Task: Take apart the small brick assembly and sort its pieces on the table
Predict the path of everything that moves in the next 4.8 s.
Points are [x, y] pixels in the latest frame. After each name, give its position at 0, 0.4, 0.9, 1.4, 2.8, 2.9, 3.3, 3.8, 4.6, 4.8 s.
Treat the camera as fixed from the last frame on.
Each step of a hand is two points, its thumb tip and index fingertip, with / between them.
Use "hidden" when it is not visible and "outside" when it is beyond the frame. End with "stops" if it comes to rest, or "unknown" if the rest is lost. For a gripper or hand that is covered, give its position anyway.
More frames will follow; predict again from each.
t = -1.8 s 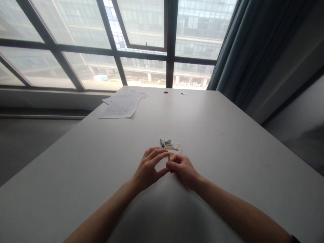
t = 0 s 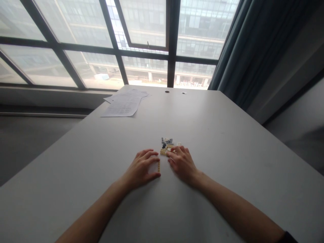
narrow tan brick: [164, 154] [165, 157] [163, 159] [163, 161] [164, 162] [164, 163] [163, 167] stops
left hand: [159, 174]/[160, 160] [160, 174]/[161, 158] [165, 167]/[159, 151] [164, 167]/[163, 156] [164, 167]/[164, 156] [164, 167]/[164, 157] [163, 174]/[165, 159] [157, 173]/[160, 161] [159, 173]/[163, 161] [156, 172]/[161, 161]
right hand: [169, 160]/[166, 154] [170, 157]/[169, 158] [165, 161]/[165, 163] [163, 165]/[162, 168] [164, 164]/[165, 157] [165, 164]/[165, 155] [171, 163]/[169, 157] [163, 175]/[161, 162] [163, 174]/[164, 163] [162, 175]/[162, 159]

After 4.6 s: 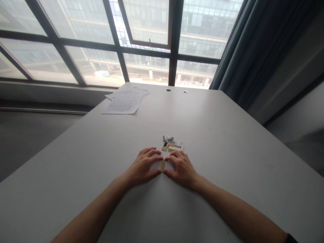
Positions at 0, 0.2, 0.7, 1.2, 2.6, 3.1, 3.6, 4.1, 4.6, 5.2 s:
long wide tan brick: hidden hidden hidden hidden [174, 153] [170, 156] [171, 156] [172, 151] [169, 156] [169, 158]
left hand: [160, 171]/[164, 159] [158, 169]/[162, 159] [160, 171]/[164, 159] [161, 171]/[165, 159] [163, 154]/[164, 149] [171, 162]/[170, 151] [171, 161]/[172, 150] [160, 152]/[163, 150] [170, 163]/[170, 149] [170, 167]/[169, 153]
right hand: [164, 171]/[165, 160] [163, 172]/[164, 157] [163, 172]/[164, 161] [164, 172]/[165, 160] [179, 155]/[178, 156] [171, 159]/[174, 157] [170, 159]/[167, 154] [175, 153]/[174, 151] [169, 160]/[172, 156] [169, 161]/[172, 155]

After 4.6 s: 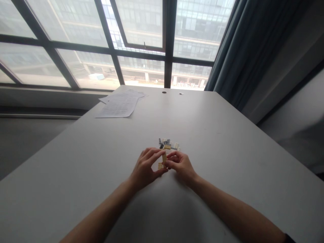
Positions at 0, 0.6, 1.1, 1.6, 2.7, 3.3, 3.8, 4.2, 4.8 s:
long wide tan brick: [165, 159] [165, 161] [164, 161] [153, 168] [156, 168] stops
small tan plate: [161, 151] [161, 151] [161, 151] [161, 151] [161, 151] [161, 151] [161, 151] [159, 152] [164, 157]
left hand: [166, 166]/[166, 152] [167, 170]/[165, 156] [163, 164]/[165, 154] [154, 177]/[155, 163] [158, 174]/[159, 165] [159, 175]/[160, 164] [157, 154]/[160, 148] [158, 154]/[159, 150] [165, 160]/[166, 158]
right hand: [165, 163]/[168, 159] [165, 164]/[168, 157] [163, 166]/[163, 157] [164, 171]/[159, 169] [163, 173]/[160, 173] [163, 172]/[161, 172] [167, 166]/[164, 163] [168, 164]/[166, 162] [168, 160]/[168, 159]

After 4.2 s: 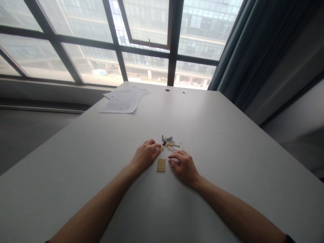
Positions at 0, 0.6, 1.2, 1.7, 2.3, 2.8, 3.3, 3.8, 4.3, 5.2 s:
small tan plate: [161, 148] [167, 154] [157, 149] stops
short tan brick: [170, 144] [170, 144] [170, 144] [170, 143] [170, 144] [166, 150] [172, 157] [172, 158] [170, 163] [170, 162]
left hand: [160, 150]/[161, 147] [167, 156]/[169, 155] [157, 147]/[158, 148] [157, 148]/[158, 146] [157, 148]/[158, 146] [168, 155]/[166, 146] [170, 162]/[172, 155] [169, 161]/[171, 153] [162, 172]/[163, 155] [162, 160]/[161, 148]
right hand: [170, 161]/[168, 159] [170, 157]/[170, 156] [177, 148]/[173, 145] [172, 144]/[171, 143] [172, 145]/[173, 145] [168, 150]/[169, 149] [171, 164]/[170, 155] [171, 162]/[171, 152] [171, 169]/[170, 158] [170, 168]/[170, 157]

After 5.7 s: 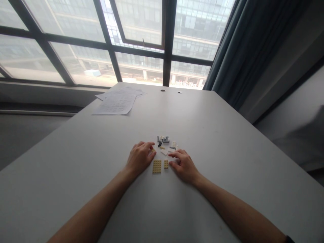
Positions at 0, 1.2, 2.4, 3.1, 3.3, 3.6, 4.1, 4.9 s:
small tan plate: [153, 149] [153, 149] [153, 149] [153, 149] [153, 149] [153, 149] [154, 149] [184, 146]
narrow gray brick: [166, 142] [166, 141] [173, 162] [169, 163] stops
left hand: [155, 151]/[155, 145] [154, 151]/[156, 146] [163, 166]/[166, 164] [163, 167]/[167, 166] [163, 167]/[167, 166] [151, 151]/[154, 147] [153, 151]/[154, 148] [151, 149]/[152, 145]
right hand: [171, 162]/[168, 156] [167, 143]/[165, 143] [174, 166]/[174, 159] [169, 169]/[168, 161] [169, 170]/[168, 161] [171, 162]/[171, 153] [177, 155]/[176, 149] [185, 148]/[183, 144]

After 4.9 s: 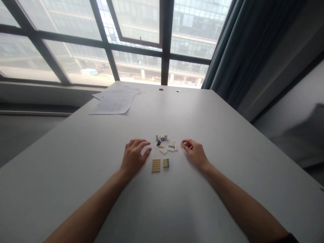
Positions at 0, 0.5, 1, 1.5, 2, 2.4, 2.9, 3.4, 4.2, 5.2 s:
white plate: [163, 151] [163, 151] [154, 151] [151, 150] [153, 150] [155, 150] [158, 151] [169, 177] stops
white plate: [171, 149] [171, 149] [171, 149] [171, 153] [169, 155] [172, 152] [175, 149] [172, 176] stops
left hand: [150, 148]/[150, 145] [157, 158]/[162, 152] [154, 152]/[153, 150] [154, 151]/[151, 146] [152, 153]/[154, 151] [151, 151]/[149, 148] [159, 155]/[160, 150] [169, 182]/[170, 172] [167, 183]/[168, 181] [150, 155]/[151, 152]
right hand: [184, 147]/[181, 143] [182, 149]/[180, 146] [178, 151]/[174, 148] [175, 155]/[170, 150] [172, 155]/[169, 154] [172, 156]/[168, 152] [179, 151]/[174, 151] [175, 180]/[173, 172] [175, 180]/[172, 180] [181, 153]/[180, 144]

